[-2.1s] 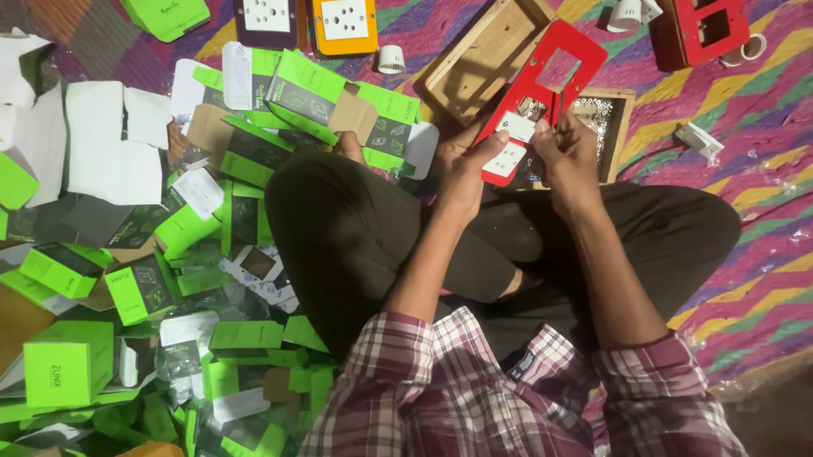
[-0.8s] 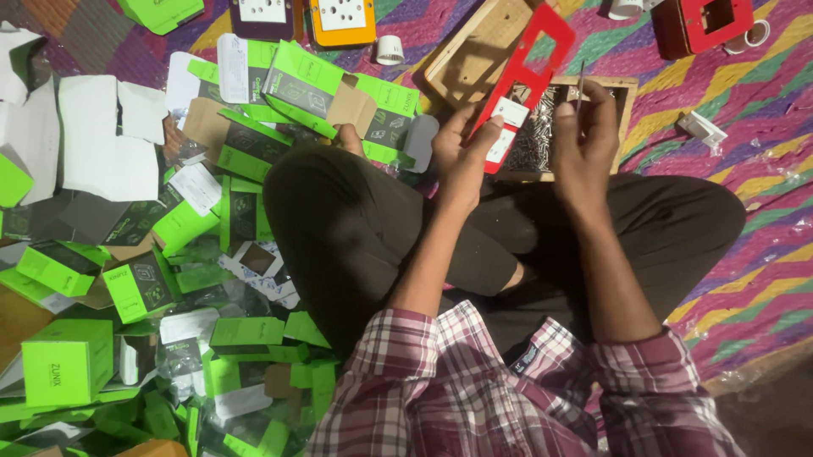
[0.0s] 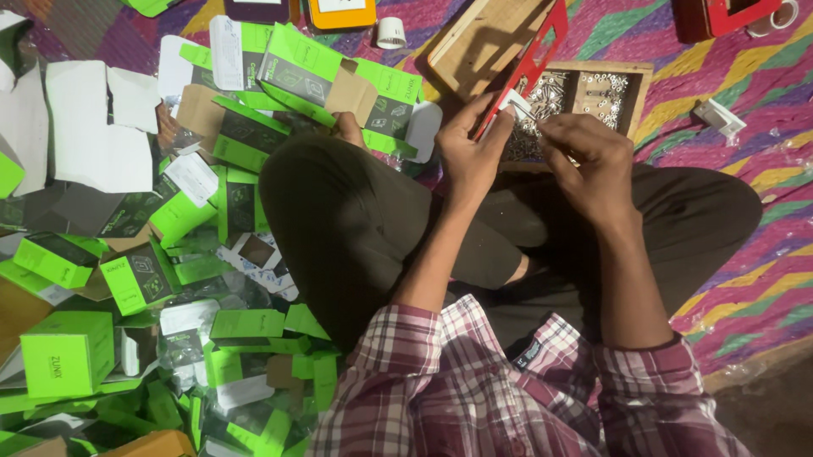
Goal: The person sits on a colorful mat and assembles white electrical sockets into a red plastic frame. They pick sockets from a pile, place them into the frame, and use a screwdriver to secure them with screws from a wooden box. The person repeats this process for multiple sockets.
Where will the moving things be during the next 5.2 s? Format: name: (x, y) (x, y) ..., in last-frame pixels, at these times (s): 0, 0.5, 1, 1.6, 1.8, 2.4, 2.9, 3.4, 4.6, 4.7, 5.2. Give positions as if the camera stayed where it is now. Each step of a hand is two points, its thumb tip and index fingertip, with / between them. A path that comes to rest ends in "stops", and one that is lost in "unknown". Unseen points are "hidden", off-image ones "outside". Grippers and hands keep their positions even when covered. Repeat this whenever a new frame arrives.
red faceplate with white sockets: (523, 70) (525, 75) (531, 88) (553, 89) (552, 89) (556, 88) (525, 77) (533, 84) (540, 91) stops
wooden-handled screwdriver: (544, 129) (546, 129) (556, 134) (563, 133) (558, 133) (563, 137) (566, 127) (559, 135) stops
left hand: (507, 110)/(505, 92) (511, 112)/(508, 94) (518, 119)/(511, 96) (528, 124)/(526, 102) (529, 124)/(524, 101) (532, 123)/(528, 98) (513, 110)/(506, 85) (519, 114)/(516, 91) (526, 119)/(528, 95) (526, 119)/(528, 97) (521, 118)/(521, 93)
right hand: (544, 141)/(541, 124) (552, 142)/(546, 124) (567, 138)/(562, 137) (560, 134)/(569, 131) (551, 137)/(557, 126) (554, 129)/(560, 130) (556, 147)/(574, 107) (558, 155)/(556, 129) (563, 141)/(567, 134) (560, 142)/(568, 132) (556, 150)/(555, 129)

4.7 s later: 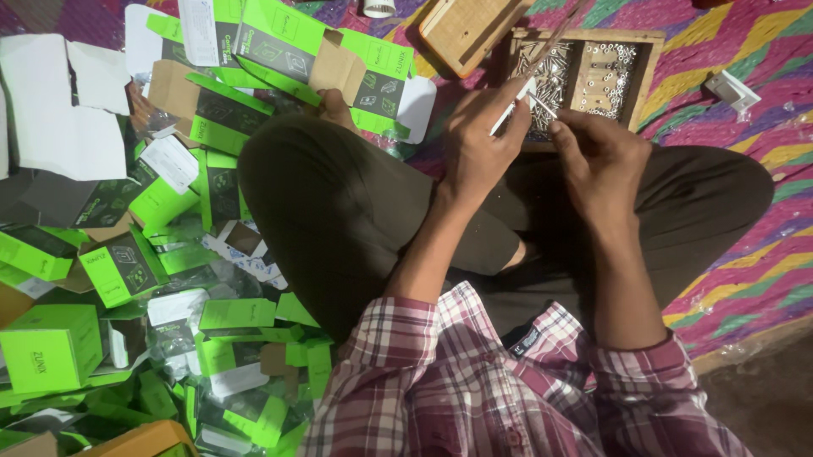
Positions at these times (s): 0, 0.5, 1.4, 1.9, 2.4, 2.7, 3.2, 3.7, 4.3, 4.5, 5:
red faceplate with white sockets: (535, 69) (531, 69) (559, 86) (554, 78) (547, 91) (541, 90) (546, 86) (519, 102) (505, 123) (501, 120) (504, 99)
wooden-handled screwdriver: (554, 117) (552, 121) (561, 113) (547, 113) (534, 113) (531, 102) (541, 93) (528, 122) (565, 99) (552, 102) (675, 118)
left hand: (522, 99)/(524, 75) (517, 97)/(518, 71) (526, 115)/(535, 93) (525, 101)/(536, 75) (516, 118)/(529, 100) (514, 111)/(514, 106) (523, 103)/(526, 88) (503, 117)/(510, 86) (492, 121)/(494, 88) (491, 130)/(488, 90) (504, 140)/(492, 91)
right hand: (557, 123)/(565, 113) (553, 132)/(551, 110) (539, 115)/(554, 124) (540, 104)/(535, 113) (523, 123)/(530, 111) (529, 114)/(533, 100) (532, 110)/(534, 107) (533, 141)/(544, 136) (573, 108)/(568, 107) (553, 112)/(550, 104) (554, 108)/(547, 97)

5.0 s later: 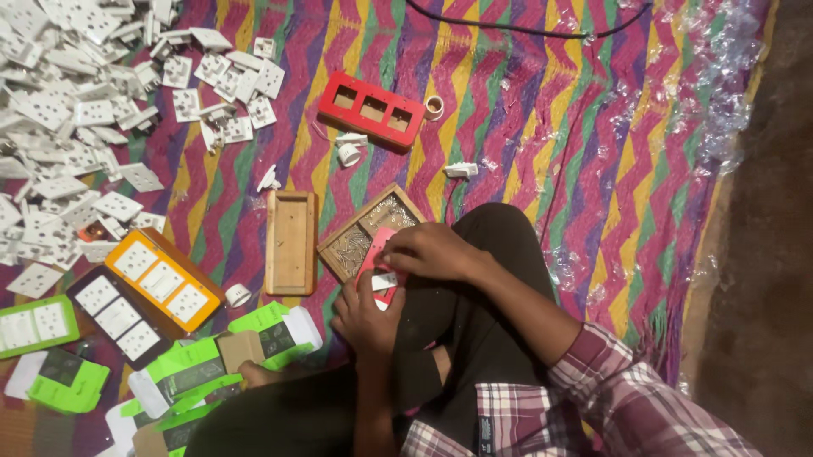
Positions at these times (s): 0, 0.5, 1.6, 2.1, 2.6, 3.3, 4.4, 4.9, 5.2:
red faceplate with white sockets: (379, 269) (371, 271) (667, 240) (663, 210) (659, 179) (435, 240) (301, 295) (307, 274) (306, 276)
wooden-handled screwdriver: (481, 194) (559, 139) hidden hidden hidden hidden (417, 174) (412, 174) (413, 180)
left hand: (401, 289)/(367, 272) (386, 297)/(362, 276) (624, 251)/(623, 218) (624, 242)/(620, 205) (594, 230)/(586, 186) (448, 291)/(420, 256) (336, 313)/(275, 313) (339, 292)/(281, 294) (335, 294)/(277, 293)
right hand: (393, 263)/(388, 258) (547, 141)/(567, 112) (662, 14)/(670, 6) unknown

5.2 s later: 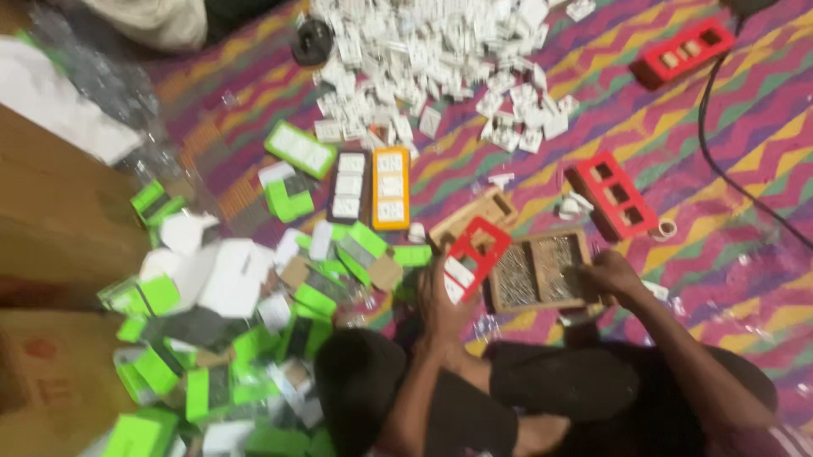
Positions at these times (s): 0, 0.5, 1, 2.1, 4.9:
red faceplate with white sockets: (471, 259) (469, 261) (473, 262) (411, 269) hidden
shallow wooden box of screws and nuts: (542, 269) (706, 195) (747, 249) (746, 265) (746, 265)
left hand: (475, 289)/(447, 252) (472, 289)/(445, 255) (475, 290)/(449, 256) (446, 271)/(389, 245) unknown
right hand: (571, 267)/(582, 286) (681, 232)/(682, 235) (709, 267)/(716, 263) (446, 333)/(472, 321) (536, 265)/(539, 263)

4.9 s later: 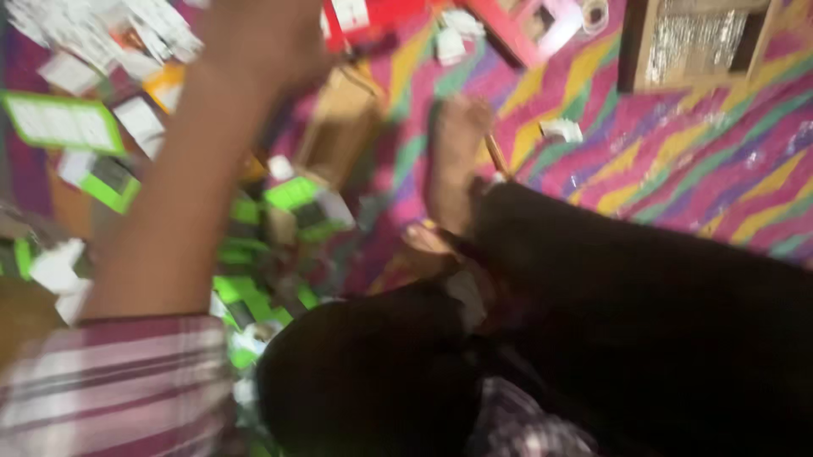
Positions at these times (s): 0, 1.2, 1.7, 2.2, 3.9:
red faceplate with white sockets: hidden (272, 20) (238, 37) stops
shallow wooden box of screws and nuts: (699, 38) outside outside outside hidden
right hand: (432, 121)/(435, 114) (465, 99)/(468, 98) (470, 66)/(474, 68) outside unknown

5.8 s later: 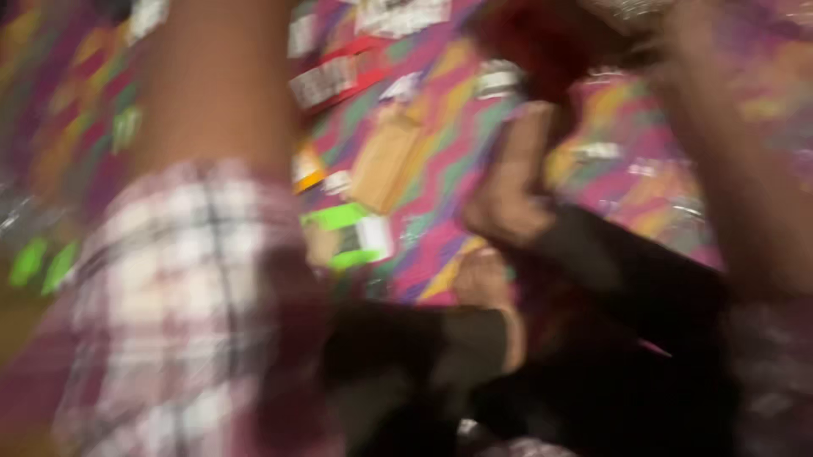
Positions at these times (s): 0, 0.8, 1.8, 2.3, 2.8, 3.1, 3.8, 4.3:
red faceplate with white sockets: (340, 76) (340, 76) (359, 83) (440, 158) (480, 250) (489, 244) stops
deep wooden box full of screws and nuts: (610, 19) (512, 116) (568, 139) (547, 135) stops
left hand: (324, 13)/(305, 7) (293, 101)/(259, 80) (356, 118)/(327, 55) (435, 212)/(403, 138) (470, 295)/(466, 241) (487, 281)/(467, 240) stops
right hand: outside (537, 142)/(527, 150) (608, 184)/(609, 170) (513, 160)/(538, 126) (572, 161)/(561, 150) (578, 155)/(578, 143) (490, 256)/(477, 240) (497, 261)/(478, 243)

